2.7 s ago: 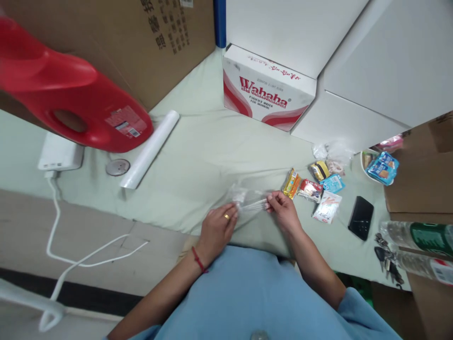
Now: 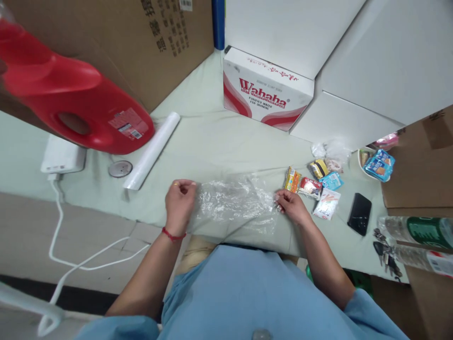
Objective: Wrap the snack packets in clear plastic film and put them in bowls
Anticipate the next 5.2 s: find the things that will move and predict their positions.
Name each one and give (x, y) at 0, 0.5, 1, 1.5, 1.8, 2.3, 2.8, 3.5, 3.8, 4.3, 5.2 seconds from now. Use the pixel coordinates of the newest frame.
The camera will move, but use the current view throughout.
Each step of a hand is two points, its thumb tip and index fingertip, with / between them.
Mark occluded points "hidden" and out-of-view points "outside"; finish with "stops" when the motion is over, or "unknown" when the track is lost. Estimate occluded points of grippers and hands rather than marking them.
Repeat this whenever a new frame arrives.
clear plastic film sheet: (236, 201) (251, 199) (252, 196) (252, 189) (251, 195) (244, 191) stops
pink plastic bowl: hidden hidden hidden hidden hidden hidden hidden (230, 67) (230, 67) (205, 92) (237, 113)
mint green snack pouch: hidden hidden (243, 50) (243, 50) (243, 50) (243, 50) (243, 50) (243, 50) (243, 50) (178, 77) (231, 107)
orange striped snack packet: (292, 179) (292, 179) (292, 179) (292, 179) (292, 179) (298, 183) (291, 183) (301, 171) stops
white snack packet: (326, 204) (326, 204) (326, 204) (326, 204) (326, 204) (326, 204) (326, 204) (329, 197) stops
red and white snack packet: (311, 188) (311, 188) (311, 188) (311, 188) (311, 188) (311, 188) (319, 184) (321, 176) stops
left hand: (194, 183)/(191, 184) (229, 180)/(231, 179) (226, 188)/(227, 182) (230, 195)/(229, 178) (227, 186)/(228, 169) (224, 178)/(225, 165) (225, 177)/(228, 165) (225, 177)/(227, 165) (217, 167)/(219, 158) (206, 125)/(197, 110) (211, 119)/(214, 131)
right hand: (273, 196)/(275, 197) (276, 192)/(278, 202) (292, 192)/(291, 196) (283, 159)/(279, 156) (261, 179)/(257, 171) (279, 197)/(275, 185) (296, 197)/(291, 184) (315, 202)/(317, 189) (296, 188)/(295, 178) (282, 190)/(280, 180) (285, 188)/(281, 181)

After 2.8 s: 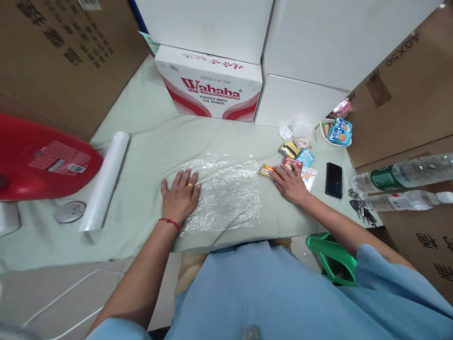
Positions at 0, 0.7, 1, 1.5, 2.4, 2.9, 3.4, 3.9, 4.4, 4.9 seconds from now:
pink plastic bowl: hidden (133, 71) (133, 71) (136, 103) (184, 118) (241, 147) (279, 155) (175, 169) (140, 187) (136, 182)
mint green snack pouch: (149, 42) (149, 42) (149, 42) (92, 93) (182, 111) (203, 116) stops
orange striped snack packet: (268, 171) (274, 157) stops
white snack packet: (309, 178) (302, 174) stops
left hand: (199, 185)/(200, 172) (199, 185)/(199, 172) (187, 178)/(188, 168) (162, 137)/(145, 123) (163, 129)/(170, 142) (206, 168)/(210, 170) (217, 185)/(218, 176) (222, 202)/(219, 196) (217, 203)/(214, 187) (213, 193)/(212, 179)
right hand: (275, 183)/(268, 172) (294, 182)/(293, 169) (272, 175)/(270, 166) (260, 180)/(257, 172) (263, 177)/(258, 172) (287, 169)/(274, 155) (309, 188)/(307, 176) (207, 199)/(199, 202) (193, 199)/(178, 192) (262, 212)/(256, 195)

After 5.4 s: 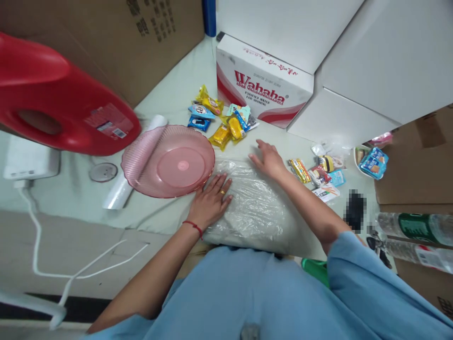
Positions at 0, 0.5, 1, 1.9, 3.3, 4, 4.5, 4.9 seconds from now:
clear plastic film sheet: (249, 204) (249, 204) (249, 204) (253, 204) (258, 182) (250, 184) (245, 196) (246, 194)
yellow cake packet: (235, 127) (259, 156) (265, 193) (252, 196) (251, 191) (255, 195) (248, 195) (248, 193)
left hand: (230, 196)/(233, 179) (232, 197)/(233, 179) (227, 199)/(228, 182) (213, 231)/(217, 228) (245, 217)/(257, 202) (241, 204)/(245, 194) (217, 189)/(213, 184) (240, 193)/(236, 197)
right hand: (250, 155)/(255, 142) (264, 165)/(264, 152) (274, 200)/(270, 188) (281, 245)/(276, 234) (255, 200)/(248, 195) (254, 171)/(253, 166) (256, 204)/(245, 206) (254, 205)/(244, 205)

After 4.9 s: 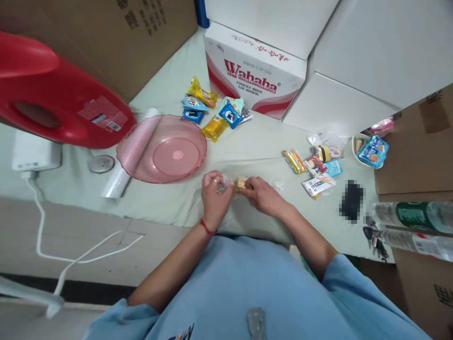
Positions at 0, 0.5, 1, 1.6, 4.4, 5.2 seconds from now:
clear plastic film sheet: (238, 184) (254, 187) (243, 183) (239, 180) hidden hidden
pink plastic bowl: (162, 149) (162, 149) (162, 149) (162, 149) hidden (263, 185)
yellow cake packet: (241, 184) (249, 184) (241, 183) (239, 180) (273, 190) (273, 190)
orange striped snack packet: (294, 161) (294, 161) (294, 161) (294, 161) (247, 184) (253, 177)
left hand: (232, 183)/(229, 187) (248, 202)/(257, 187) (245, 201)/(255, 191) (217, 211)/(223, 208) unknown
right hand: (246, 195)/(237, 195) (273, 192)/(271, 183) (250, 180)/(248, 183) (239, 185)/(238, 176) (255, 183)/(242, 177) (330, 186)/(330, 192)

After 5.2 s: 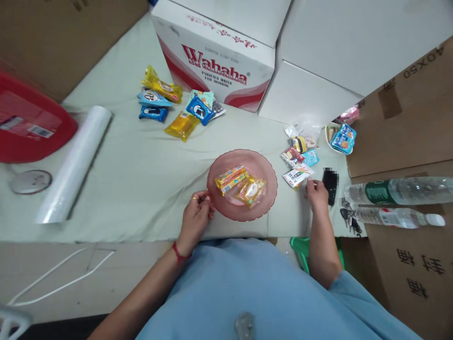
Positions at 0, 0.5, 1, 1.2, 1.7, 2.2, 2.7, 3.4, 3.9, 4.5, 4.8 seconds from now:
white snack packet: (298, 175) (305, 181) (228, 202) (224, 195) (233, 198) (235, 198) (237, 198) (247, 202) (238, 201) stops
red and white snack packet: (292, 157) (292, 157) (292, 157) (292, 157) (292, 157) (288, 163) (238, 168) (242, 163) stops
light blue snack packet: (310, 158) (310, 158) (310, 158) (310, 158) (310, 158) (310, 158) (310, 158) (310, 158) (307, 157) (253, 174) (225, 174)
left hand: (212, 194)/(211, 195) (213, 201)/(214, 202) (213, 203)/(217, 202) (208, 204)/(212, 202) (237, 208)/(243, 199) (244, 212)/(244, 212) (246, 211)/(242, 215) (241, 197)/(243, 191) (221, 196)/(226, 193) (214, 194)/(218, 191) (208, 198)/(213, 194)
right hand: (308, 176)/(309, 181) (309, 177)/(311, 177) (237, 195)/(228, 188) (233, 192)/(225, 182) (302, 156)/(304, 155) (292, 161)/(290, 165) (243, 164)/(241, 156) (292, 150)/(292, 146) (307, 158)/(312, 160) (259, 172)/(265, 156) (227, 173)/(231, 160)

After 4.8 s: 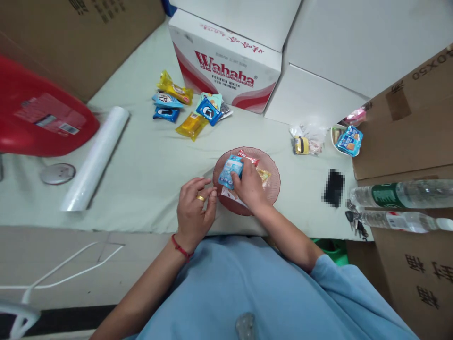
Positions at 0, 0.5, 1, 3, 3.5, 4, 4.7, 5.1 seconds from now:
yellow and black snack packet: (301, 144) (301, 144) (298, 143) (269, 184) stops
clear pinkish snack packet: (314, 144) (314, 144) (314, 144) (313, 152) (307, 172) (235, 201) (243, 197) (241, 199)
left hand: (214, 193)/(219, 189) (241, 190)/(243, 182) (238, 191)/(242, 183) (250, 200)/(260, 192) (250, 199)/(259, 190) (210, 188)/(216, 181) (238, 215)/(252, 206) (208, 210)/(205, 197)
right hand: (233, 171)/(237, 158) (248, 179)/(242, 169) (292, 149)/(305, 140) (318, 147)/(320, 147) (307, 168)/(309, 167) (234, 196)/(230, 193) (297, 150)/(301, 141) (312, 132)/(314, 127)

